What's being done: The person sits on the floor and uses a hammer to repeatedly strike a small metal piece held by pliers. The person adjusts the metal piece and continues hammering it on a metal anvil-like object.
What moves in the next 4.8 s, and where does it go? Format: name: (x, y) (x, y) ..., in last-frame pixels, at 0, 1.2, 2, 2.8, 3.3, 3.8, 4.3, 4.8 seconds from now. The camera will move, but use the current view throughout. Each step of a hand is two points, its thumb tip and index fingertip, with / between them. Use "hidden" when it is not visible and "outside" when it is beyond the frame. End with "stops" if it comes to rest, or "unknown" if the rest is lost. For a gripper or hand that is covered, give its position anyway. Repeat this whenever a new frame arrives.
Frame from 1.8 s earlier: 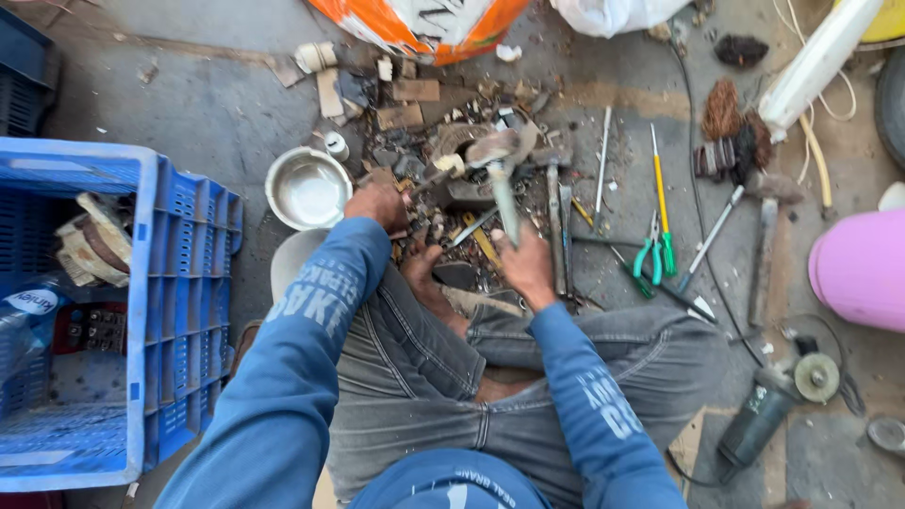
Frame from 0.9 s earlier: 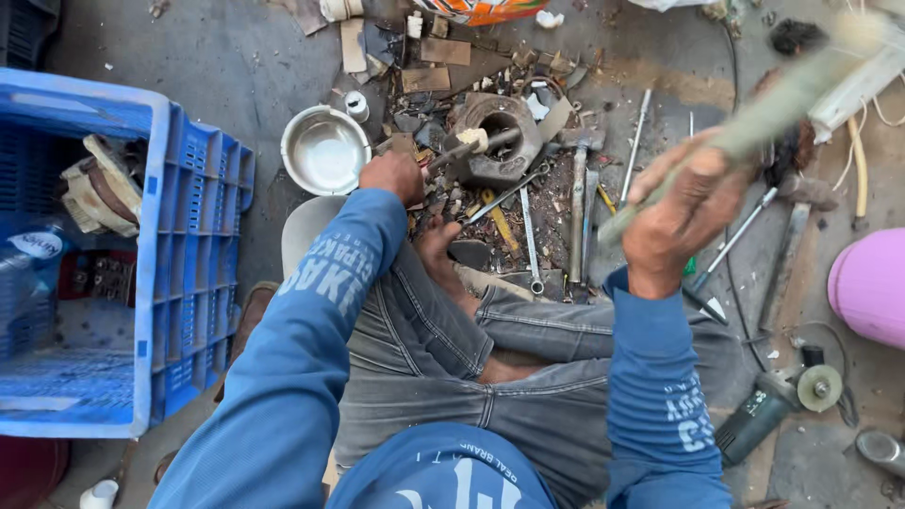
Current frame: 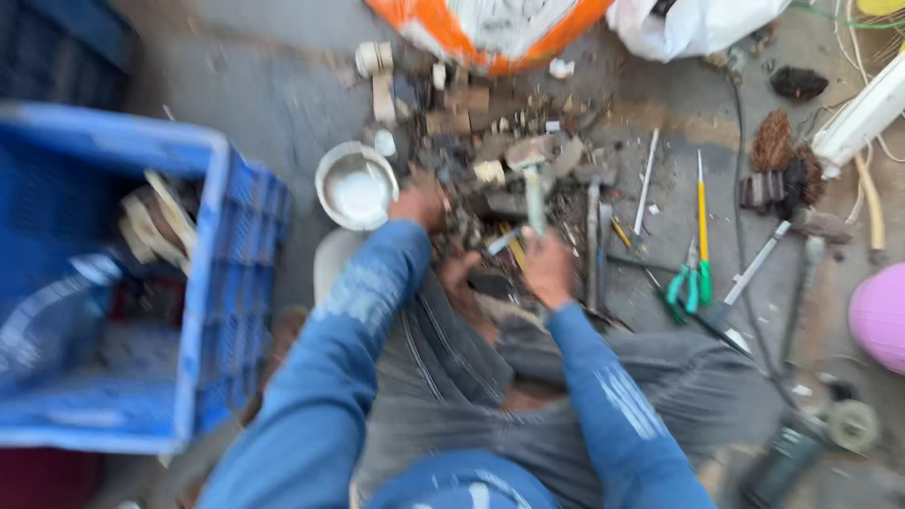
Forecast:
hammer with pale metal handle: (534, 191) (592, 151) (526, 185) (593, 121) (563, 190) (594, 247) stops
red-handled pliers: (455, 195) (459, 192) (465, 206) (462, 193) (451, 198) (464, 186) (470, 178) (488, 187)
small cream plastic pipe fitting: (489, 173) (489, 171) (498, 196) (493, 175) (520, 187) (520, 187) (520, 187) (530, 203)
left hand: (454, 202)/(436, 189) (444, 211)/(430, 195) (445, 197)/(433, 187) (447, 205)/(432, 201) (441, 204)/(430, 195) (451, 198)/(434, 203) (465, 194)/(451, 194) (487, 197)/(487, 194)
right hand: (528, 222)/(537, 235) (547, 199)/(562, 202) (525, 217)/(537, 227) (580, 195)/(579, 208) (551, 218)/(556, 237) (566, 259)/(567, 272) (538, 213)/(562, 188) (522, 213)/(541, 204)

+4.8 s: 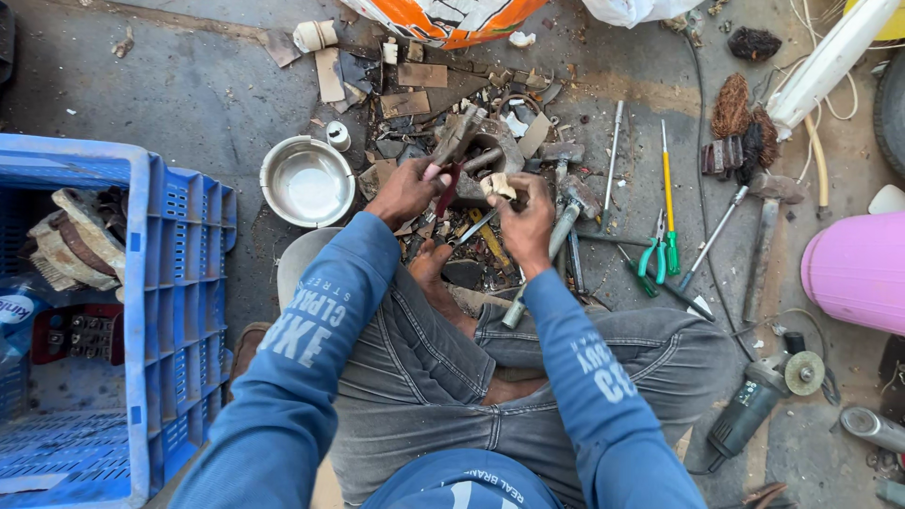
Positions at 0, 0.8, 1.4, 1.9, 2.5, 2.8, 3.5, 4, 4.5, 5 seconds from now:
red-handled pliers: (450, 170) (463, 168) (472, 181) (468, 184) (454, 187) (453, 192) (452, 180) stops
small cream plastic pipe fitting: (496, 187) (481, 211) stops
left hand: (450, 181)/(449, 176) (475, 213)/(472, 168) (474, 221)/(473, 175) (471, 226)/(469, 183) (470, 222)/(469, 187) (472, 223)/(467, 192) (473, 220)/(468, 179) stops
right hand: (488, 196)/(507, 184) (486, 212)/(496, 193) (490, 214)/(496, 210) (489, 215)/(494, 213) (468, 225)/(489, 205) (469, 229)/(489, 201) (480, 221)/(488, 195) (476, 226)/(486, 196) (480, 228)/(485, 202) (486, 225)/(476, 208)

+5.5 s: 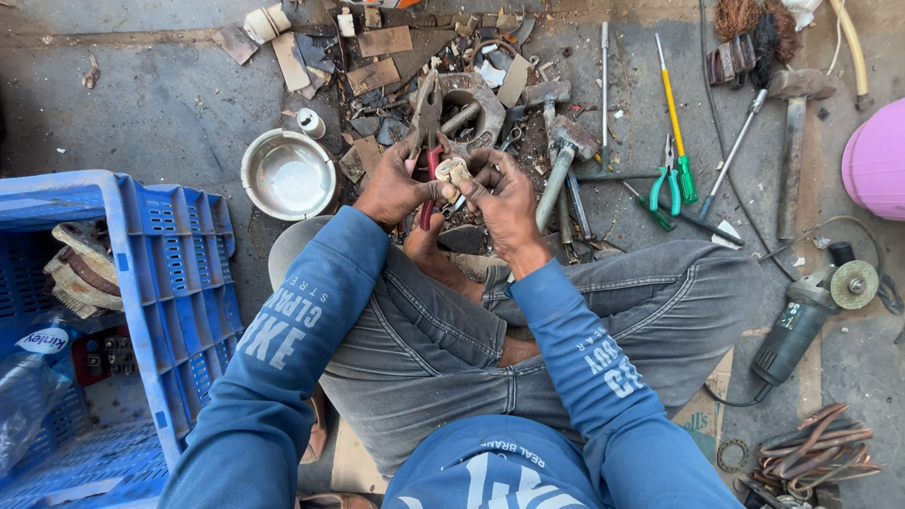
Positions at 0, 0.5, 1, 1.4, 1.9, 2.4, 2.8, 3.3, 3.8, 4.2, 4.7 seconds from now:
red-handled pliers: (428, 144) (428, 140) (432, 140) (444, 151) (449, 157) (450, 157) (434, 158) (343, 134) (361, 121) stops
small cream plastic pipe fitting: (452, 173) (455, 171) (456, 172) (457, 184) (459, 190) (461, 191) (456, 184) (367, 124) (393, 125) stops
left hand: (457, 192)/(449, 147) (456, 191)/(449, 145) (461, 193)/(454, 140) (460, 206)/(454, 153) (461, 211)/(454, 156) (458, 209)/(454, 156) (454, 188)/(451, 152) (370, 125)/(349, 119) (393, 128)/(375, 114) stops
right hand: (458, 183)/(470, 158) (465, 180)/(475, 157) (467, 183)/(479, 152) (466, 188)/(467, 171) (480, 188)/(473, 178) (490, 179)/(482, 169) (492, 179)/(484, 169) (483, 160)/(486, 148) (467, 119)/(469, 112) (454, 111)/(459, 107) (460, 107)/(458, 110)

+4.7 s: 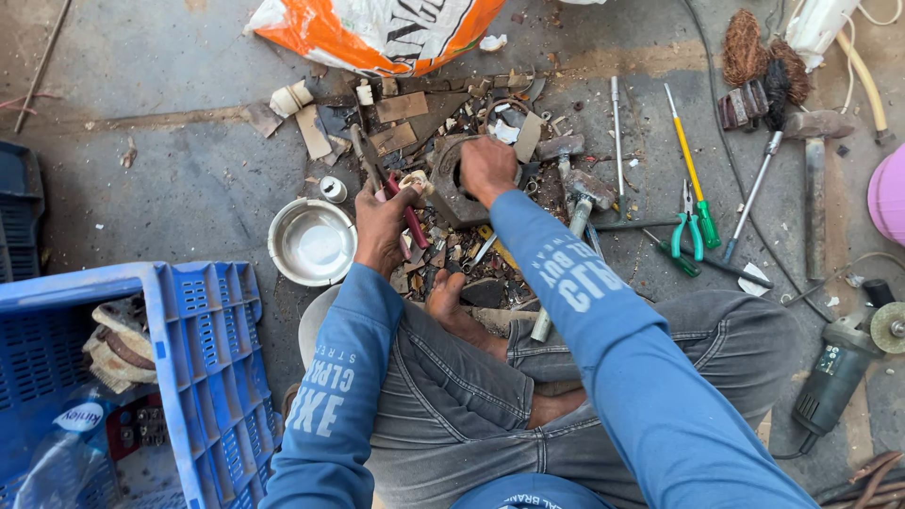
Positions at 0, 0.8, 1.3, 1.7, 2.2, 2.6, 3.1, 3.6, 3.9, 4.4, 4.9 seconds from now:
red-handled pliers: (383, 180) (385, 180) (418, 194) (454, 231) (451, 227) (461, 228) (453, 228) (457, 228) (461, 234) stops
small cream plastic pipe fitting: (416, 184) (419, 185) (447, 201) (482, 245) (485, 236) (497, 241) (490, 243) (491, 247) (501, 247) (502, 263) (505, 260)
left hand: (416, 189)/(398, 174) (420, 190)/(404, 178) (444, 207)/(433, 186) (479, 244)/(471, 218) (478, 243)/(465, 210) (490, 249)/(477, 218) (489, 250)/(472, 219) (494, 254)/(475, 219) (488, 249)/(476, 224) (491, 256)/(485, 240) (499, 264)/(482, 232)
right hand: (474, 161)/(472, 164) (743, 35)/(716, 51) (485, 232)/(500, 184) (494, 272)/(490, 237) (511, 257)/(511, 246) (513, 268)/(513, 251) (499, 266)/(509, 245) (505, 258)/(511, 256) (522, 255)/(525, 246) (514, 272)/(517, 267) (510, 269)/(511, 261)

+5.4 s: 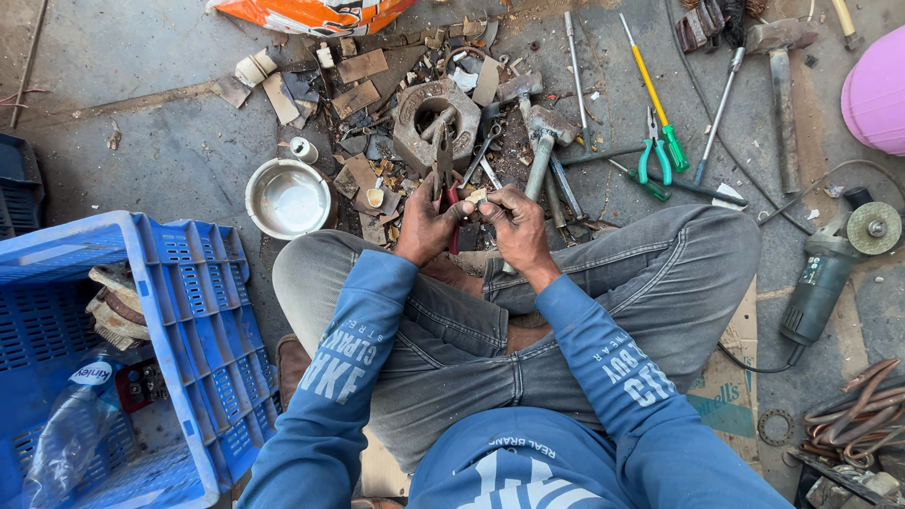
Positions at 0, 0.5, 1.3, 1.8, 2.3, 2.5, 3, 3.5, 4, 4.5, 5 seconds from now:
hammer with pale metal handle: (540, 163) (540, 163) (540, 163) (540, 163) (540, 163) (540, 163) (540, 163) (540, 163) (545, 164) (489, 160) (486, 154)
red-handled pliers: (445, 181) (451, 188) (460, 217) (476, 223) (474, 224) (472, 223) (477, 226) (452, 199) (455, 190) stops
small cream plastic pipe fitting: (477, 198) (492, 189) (521, 172) (520, 172) (520, 171) (517, 171) (520, 168) hidden hidden hidden hidden
left hand: (473, 205)/(460, 181) (459, 197)/(465, 183) (468, 238)/(470, 216) (476, 249)/(494, 226) (477, 258)/(478, 243) (476, 252)/(474, 244) (478, 264)/(466, 232) (470, 228)/(455, 238) (469, 209)/(469, 203) (475, 220)/(456, 214) (474, 212)/(454, 200)
right hand: (479, 205)/(482, 203) (507, 191)/(506, 190) (523, 178)/(526, 170) (513, 180)/(527, 171) (510, 185)/(525, 175) (508, 184)/(520, 174) (512, 175)/(522, 169) (530, 177)/(547, 169) (514, 166)/(515, 174) (504, 210)/(513, 152) (501, 202)/(499, 153)

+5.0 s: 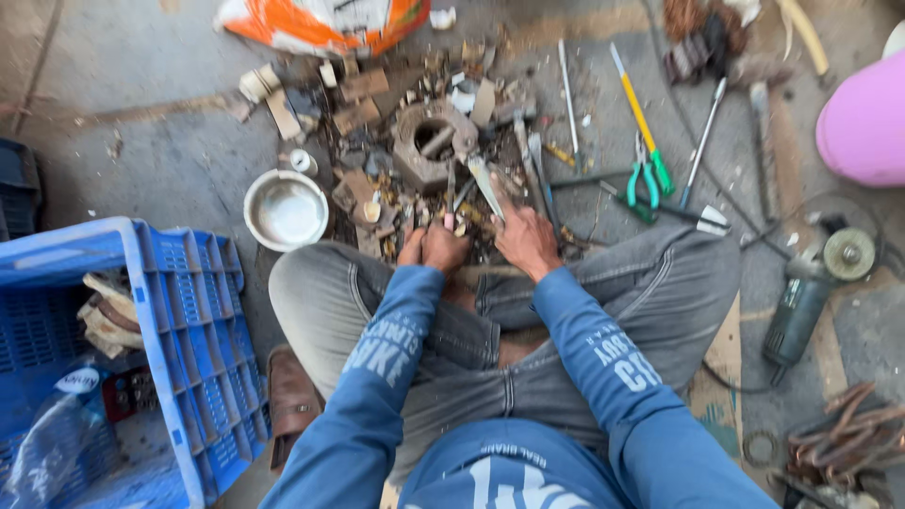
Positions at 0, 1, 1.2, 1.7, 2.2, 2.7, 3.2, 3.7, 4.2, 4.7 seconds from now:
hammer with pale metal handle: (481, 173) (520, 198) (531, 217) stops
red-handled pliers: (450, 205) (476, 207) (497, 229) (485, 253) (478, 241) (474, 239) (388, 197) (393, 171) (438, 177) (467, 207)
small cream plastic pipe fitting: hidden hidden hidden hidden hidden hidden hidden hidden (491, 187) (522, 182)
small metal ring insert: hidden (480, 146) (523, 172) (622, 203) outside hidden hidden hidden hidden hidden
left hand: (467, 228)/(449, 216) (490, 243)/(496, 226) (503, 264)/(513, 242) (496, 273)/(500, 259) (477, 269)/(485, 250) (474, 268)/(481, 252) (393, 219)/(387, 201) (407, 186)/(408, 176) (445, 207)/(445, 196) (461, 237)/(463, 219)
right hand: (495, 220)/(494, 172) (518, 204)/(536, 181) (530, 194)/(538, 167) (616, 216)/(628, 214) (890, 467)/outside outside (760, 272)/(778, 254) (465, 242)/(457, 218) (485, 204)/(499, 165) (507, 196)/(519, 167)

